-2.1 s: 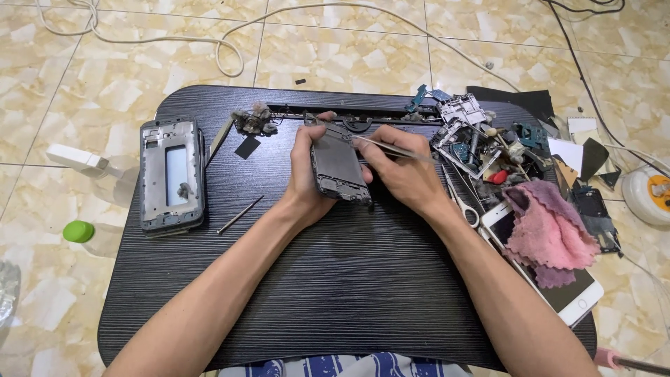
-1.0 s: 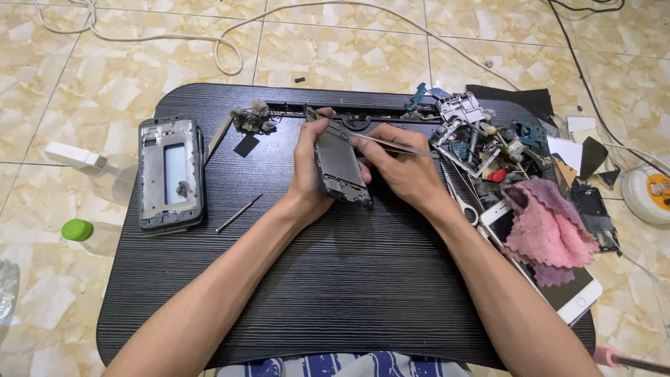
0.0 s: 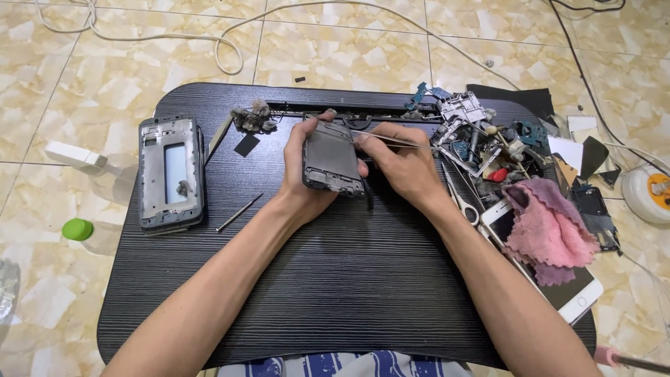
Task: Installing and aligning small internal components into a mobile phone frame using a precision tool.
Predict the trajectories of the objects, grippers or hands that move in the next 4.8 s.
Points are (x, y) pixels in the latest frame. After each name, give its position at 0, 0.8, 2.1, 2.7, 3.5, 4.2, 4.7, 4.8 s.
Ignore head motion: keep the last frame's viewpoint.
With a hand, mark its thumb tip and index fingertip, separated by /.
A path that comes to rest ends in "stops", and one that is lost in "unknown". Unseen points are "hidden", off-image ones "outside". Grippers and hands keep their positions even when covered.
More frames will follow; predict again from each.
metal tweezers: (389, 139) (389, 136) (389, 142) (390, 140) (392, 137) (394, 138) (396, 135) (409, 123)
right hand: (355, 137)/(354, 147) (355, 137)/(352, 147) (351, 139)/(349, 148) (355, 137)/(352, 148) (360, 131)/(358, 148) (359, 132)/(357, 150) (367, 126)/(365, 139) (381, 117)/(375, 131)

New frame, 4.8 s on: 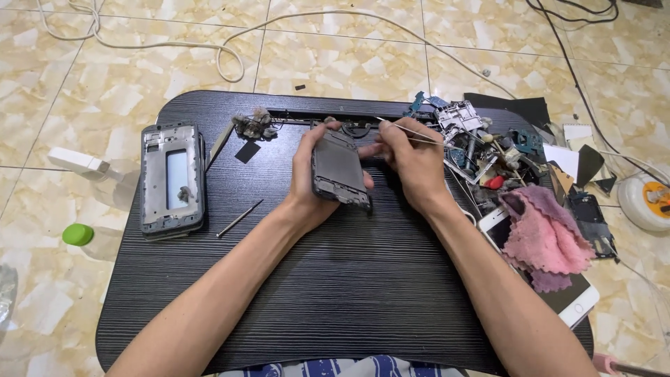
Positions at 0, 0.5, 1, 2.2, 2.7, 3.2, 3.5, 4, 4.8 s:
metal tweezers: (408, 131) (395, 142) (395, 141) (394, 140) (401, 138) (393, 139) (392, 137) (393, 138) (400, 138)
left hand: (318, 128)/(335, 123) (315, 124)/(334, 125) (315, 125)/(333, 125) (317, 127)/(333, 125) (318, 125)/(332, 126) (320, 126)/(333, 127) (326, 125)/(335, 120) (329, 123)/(341, 116) (331, 125)/(351, 114)
right hand: (380, 124)/(375, 138) (356, 143)/(358, 158) (357, 139)/(358, 157) (359, 138)/(361, 155) (363, 135)/(361, 152) (362, 138)/(363, 153) (357, 138)/(356, 153) (359, 139)/(359, 156) (369, 143)/(371, 134)

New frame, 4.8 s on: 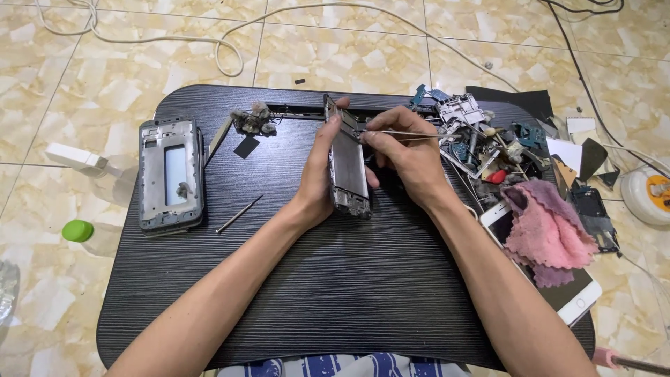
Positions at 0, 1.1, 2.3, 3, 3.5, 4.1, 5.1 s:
grey phone midframe with metal plate: (347, 159) (349, 163) (353, 161) (342, 159) (334, 157) stops
left hand: (330, 118)/(350, 108) (336, 119)/(359, 106) (329, 115)/(336, 115) (303, 115)/(333, 115) (302, 116)/(330, 119) stops
right hand: (368, 138)/(371, 128) (369, 140)/(372, 134) (357, 136)/(360, 153) (363, 140)/(360, 150) (354, 143)/(356, 149) (356, 138)/(363, 149) (372, 127)/(374, 139)

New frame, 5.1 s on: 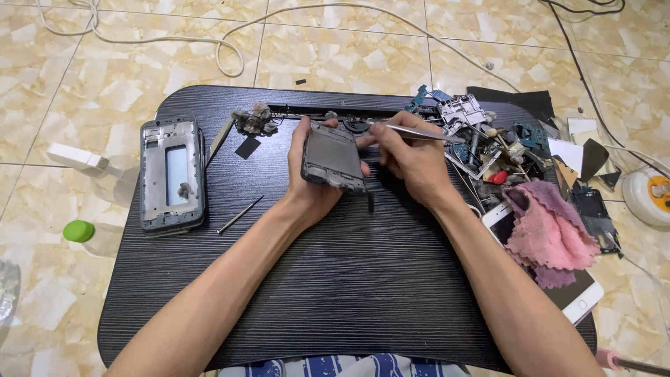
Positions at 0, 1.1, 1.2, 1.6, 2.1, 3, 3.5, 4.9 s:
grey phone midframe with metal plate: (332, 156) (339, 158) (341, 159) (337, 160) (338, 160) (335, 165) (338, 164) (340, 167)
metal tweezers: (408, 130) (398, 132) (401, 134) (412, 136) (405, 149) (399, 148) (398, 154) (413, 139)
left hand: (302, 116)/(330, 122) (306, 119)/(334, 118) (308, 119)/(332, 118) (306, 117)/(333, 118) (305, 112)/(335, 110) (300, 115)/(331, 116) (301, 119)/(328, 117) (368, 150)/(355, 130)
right hand: (372, 126)/(374, 139) (361, 132)/(363, 148) (356, 135)/(360, 149) (394, 110)/(365, 137) (367, 150)/(361, 138) (365, 146)/(372, 135) (359, 147)/(368, 143) (379, 129)/(390, 107)

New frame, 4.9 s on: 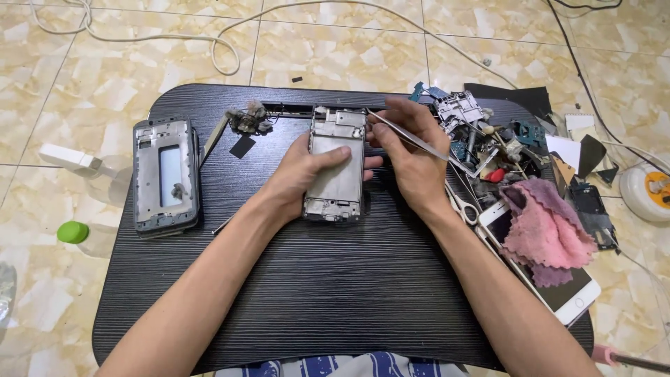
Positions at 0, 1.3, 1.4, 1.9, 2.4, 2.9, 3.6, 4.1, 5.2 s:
grey phone midframe with metal plate: (336, 164) (343, 166) (345, 166) (339, 164) (332, 161) (332, 171) (329, 170) (326, 175) (327, 187)
metal tweezers: (409, 136) (405, 137) (402, 136) (403, 127) (414, 136) (399, 137) (402, 135) (403, 135) (379, 180)
left hand: (364, 147)/(351, 127) (349, 161)/(345, 118) (345, 174)/(348, 114) (358, 169)/(344, 97) (339, 179)/(326, 93) (350, 182)/(355, 105) (347, 181)/(356, 109) (344, 184)/(355, 113) (354, 171)/(362, 126)
right hand: (375, 126)/(386, 104) (368, 130)/(372, 113) (365, 129)/(373, 113) (370, 124)/(375, 116) (381, 117)/(365, 124) (371, 130)/(363, 119) (378, 123)/(366, 121) (377, 122)/(365, 121) (408, 173)/(371, 156)

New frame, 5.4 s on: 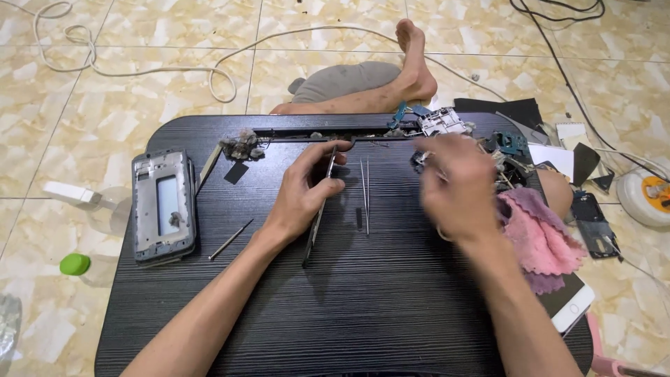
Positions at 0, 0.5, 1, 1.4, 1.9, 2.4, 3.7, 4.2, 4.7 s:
right hand: (435, 162)/(412, 143) (574, 142)/(563, 125) (540, 174)/(538, 185) (539, 167)/(547, 185) (545, 163)/(555, 187) (543, 153)/(556, 188) (545, 170)/(556, 199) stops

